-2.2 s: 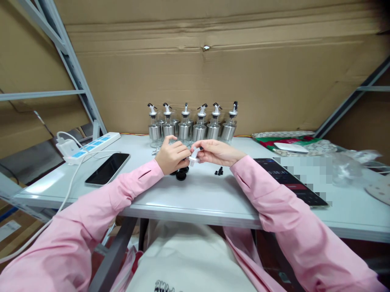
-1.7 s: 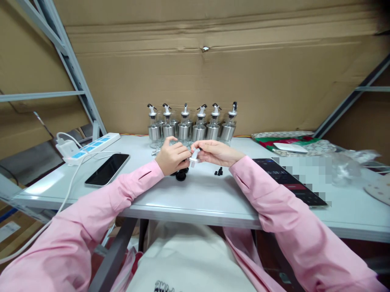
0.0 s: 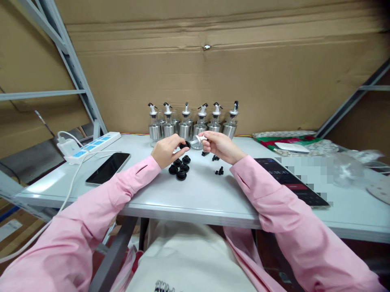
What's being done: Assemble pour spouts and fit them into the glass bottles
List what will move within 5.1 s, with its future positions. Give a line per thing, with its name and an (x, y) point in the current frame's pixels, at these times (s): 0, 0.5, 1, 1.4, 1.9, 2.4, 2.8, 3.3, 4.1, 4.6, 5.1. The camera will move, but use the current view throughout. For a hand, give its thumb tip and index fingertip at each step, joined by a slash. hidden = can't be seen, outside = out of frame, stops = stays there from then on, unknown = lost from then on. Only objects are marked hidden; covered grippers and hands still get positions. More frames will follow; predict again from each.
silver pour spout body: (200, 140) (195, 144) (196, 145) (199, 149) (196, 147) stops
black round spout base: (185, 145) (189, 150) (192, 151) (196, 155) (193, 153) (192, 154) (190, 154) stops
left hand: (188, 149)/(184, 147) (190, 157)/(186, 152) (188, 157)/(194, 151) (190, 159)/(194, 148) (190, 159)/(192, 151) (190, 163)/(193, 146) (188, 162)/(193, 150) (186, 160)/(193, 147) stops
right hand: (201, 133)/(199, 137) (199, 134)/(197, 140) (199, 134)/(197, 139) (198, 137)/(198, 145) (195, 141)/(196, 145) (194, 144)/(194, 147) (194, 149)/(193, 147) (196, 148)/(193, 146) (195, 154)/(192, 143) (193, 158)/(191, 147) (193, 157)/(191, 147)

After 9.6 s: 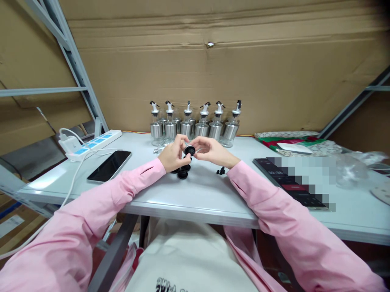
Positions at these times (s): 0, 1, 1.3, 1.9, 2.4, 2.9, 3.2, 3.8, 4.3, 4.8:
silver pour spout body: (191, 147) (189, 143) (188, 144) (188, 144) (188, 142) (188, 138) (188, 139) (188, 141) (188, 145) (188, 145)
black round spout base: (190, 151) (195, 142) (193, 142) (193, 143) (194, 142) (195, 139) (187, 144) (189, 146) (188, 150) (189, 150)
left hand: (189, 156)/(188, 144) (188, 145)/(185, 143) (187, 146)/(186, 143) (187, 145)/(184, 148) (187, 140)/(181, 151) (187, 142)/(187, 139) (190, 147)/(190, 140) (189, 149)/(191, 143) (187, 154)/(187, 144) (187, 156)/(191, 141)
right hand: (195, 156)/(190, 149) (196, 143)/(193, 142) (193, 144)/(198, 143) (193, 144)/(195, 141) (194, 144)/(192, 141) (195, 143)/(199, 140) (192, 150)/(191, 144) (194, 147)/(191, 141) (193, 153)/(187, 146) (192, 155)/(188, 148)

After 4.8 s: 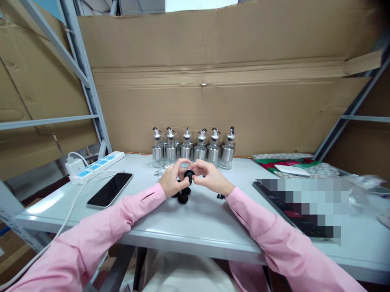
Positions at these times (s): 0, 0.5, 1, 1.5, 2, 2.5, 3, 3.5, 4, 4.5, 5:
black spout lever cap: hidden hidden hidden (217, 180) (206, 179) (195, 178) (194, 178) (193, 175) (192, 173) (198, 174) (197, 175)
left hand: (187, 180)/(190, 165) (186, 181)/(194, 167) (188, 174)/(188, 163) (189, 175)/(192, 170) (185, 179)/(191, 174) (187, 178)/(190, 175) (192, 179)/(189, 177) (192, 177)/(190, 177) (192, 178)/(188, 176) (194, 180)/(191, 173) (195, 183)/(190, 175)
right hand: (192, 179)/(188, 173) (191, 181)/(190, 173) (191, 173)/(195, 166) (208, 164)/(207, 166) (215, 180)/(214, 182) (198, 181)/(199, 179) (199, 182)/(198, 179) (198, 177)/(197, 173) (197, 174)/(199, 168) stops

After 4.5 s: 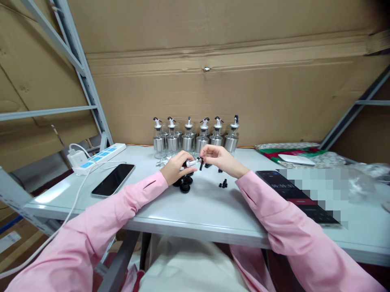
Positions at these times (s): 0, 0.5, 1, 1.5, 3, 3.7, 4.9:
black round spout base: (185, 165) (184, 166) hidden hidden (190, 172) hidden (187, 163)
black spout lever cap: (201, 164) (200, 164) (196, 164) (196, 165) (193, 161) (197, 160) (207, 198)
left hand: (197, 170)/(193, 163) (198, 172)/(193, 165) (196, 171)/(191, 165) (194, 167)/(192, 167) (194, 161)/(189, 162) (194, 161)/(190, 161) (187, 153)/(184, 150)
right hand: (203, 161)/(202, 157) (200, 162)/(201, 158) (197, 165)/(197, 160) (196, 164)/(199, 160) (192, 167)/(194, 162) (187, 170)/(186, 153) (201, 190)/(201, 186)

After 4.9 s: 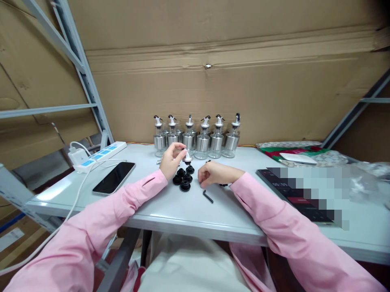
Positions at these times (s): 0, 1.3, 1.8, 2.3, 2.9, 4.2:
silver pour spout body: (187, 157) (188, 160) (191, 166) (191, 167) (190, 165) (189, 162)
black round spout base: (187, 161) (188, 166) (189, 171) (190, 171) (190, 170) hidden
black spout lever cap: (207, 196) (203, 188) (200, 166) (197, 163) (196, 161) (193, 155)
left hand: (187, 151)/(184, 148) (190, 155)/(187, 152) (197, 162)/(192, 155) (196, 164)/(192, 156) (195, 163)/(193, 160) (192, 157)/(187, 155)
right hand: (201, 188)/(201, 185) (201, 185)/(204, 185) (195, 162)/(198, 162) (195, 161)/(194, 160) (194, 160)/(195, 157) (187, 165)/(189, 146)

